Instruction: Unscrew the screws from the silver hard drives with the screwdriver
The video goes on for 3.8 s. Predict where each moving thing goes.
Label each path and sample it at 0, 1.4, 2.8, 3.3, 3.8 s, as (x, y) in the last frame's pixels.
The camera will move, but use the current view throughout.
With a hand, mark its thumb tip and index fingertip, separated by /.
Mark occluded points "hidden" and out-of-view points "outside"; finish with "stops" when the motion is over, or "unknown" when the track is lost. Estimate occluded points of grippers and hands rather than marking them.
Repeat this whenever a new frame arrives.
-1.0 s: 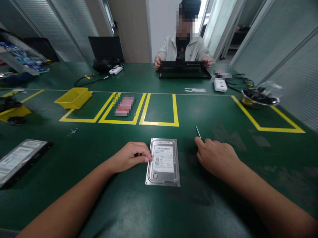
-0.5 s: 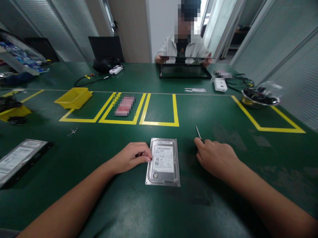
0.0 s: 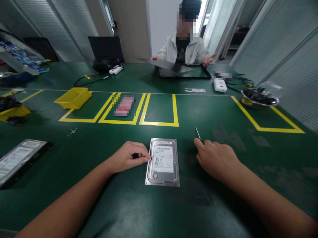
black and yellow screwdriver: (200, 138) (194, 130) (150, 144) (149, 145) (145, 149)
right hand: (199, 151)/(198, 146) (200, 134)/(202, 131) (153, 142)/(148, 133) (152, 144)/(146, 134) (145, 146)/(137, 140)

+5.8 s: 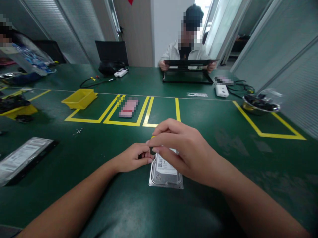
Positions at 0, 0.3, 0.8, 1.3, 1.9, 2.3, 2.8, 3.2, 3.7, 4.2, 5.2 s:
black and yellow screwdriver: (154, 149) (153, 151) (152, 152) (152, 153) (152, 156) (151, 155) (151, 154) (150, 154) (153, 152) (151, 154) (151, 155)
right hand: (160, 147)/(150, 151) (161, 148)/(150, 153) (158, 149)/(146, 148) (157, 147)/(148, 144) (153, 149)/(149, 147) (159, 147)/(145, 148) (162, 148)/(144, 147) (162, 150)/(141, 148) (152, 151)/(147, 142) (158, 149)/(142, 145) (158, 151)/(146, 150)

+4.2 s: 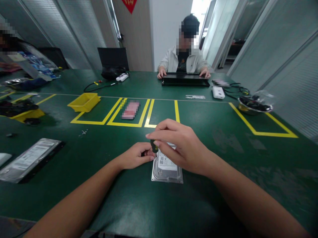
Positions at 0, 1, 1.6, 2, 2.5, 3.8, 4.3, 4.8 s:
right hand: (160, 142)/(147, 139) (160, 143)/(150, 143) (163, 143)/(145, 140) (162, 143)/(149, 136) (156, 146)/(148, 137) (161, 144)/(151, 147) (166, 144)/(149, 146) (165, 144)/(147, 143)

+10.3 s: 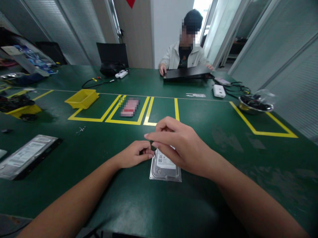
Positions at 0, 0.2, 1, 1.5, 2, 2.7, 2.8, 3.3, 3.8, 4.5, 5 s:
right hand: (158, 142)/(147, 140) (161, 144)/(145, 141) (159, 142)/(147, 140) (160, 140)/(150, 143) (160, 139)/(147, 137) (160, 141)/(150, 141) (161, 140)/(148, 141) (159, 141)/(149, 140) (160, 140)/(150, 134) (155, 140)/(151, 134) (163, 140)/(147, 139)

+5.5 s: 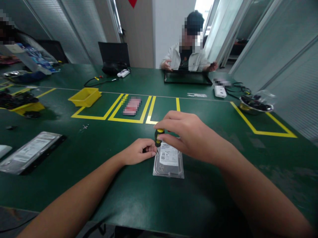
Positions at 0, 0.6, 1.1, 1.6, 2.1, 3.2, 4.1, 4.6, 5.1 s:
black and yellow screwdriver: (158, 141) (157, 141) (157, 141) (158, 140) (158, 141) (191, 134) (200, 136) (204, 137) (204, 137)
left hand: (156, 154)/(155, 154) (157, 153)/(154, 154) (157, 153)/(154, 154) (157, 153)/(153, 154) (157, 153)/(155, 154) (155, 151)/(155, 150) (157, 150)/(157, 150) (153, 143)/(153, 144) (93, 131)/(88, 130)
right hand: (161, 135)/(159, 135) (157, 135)/(157, 132) (164, 135)/(150, 134) (162, 135)/(153, 134) (162, 136)/(155, 134) (194, 140)/(189, 132) (199, 141)/(202, 142) (196, 153)/(196, 156) (190, 159)/(191, 162)

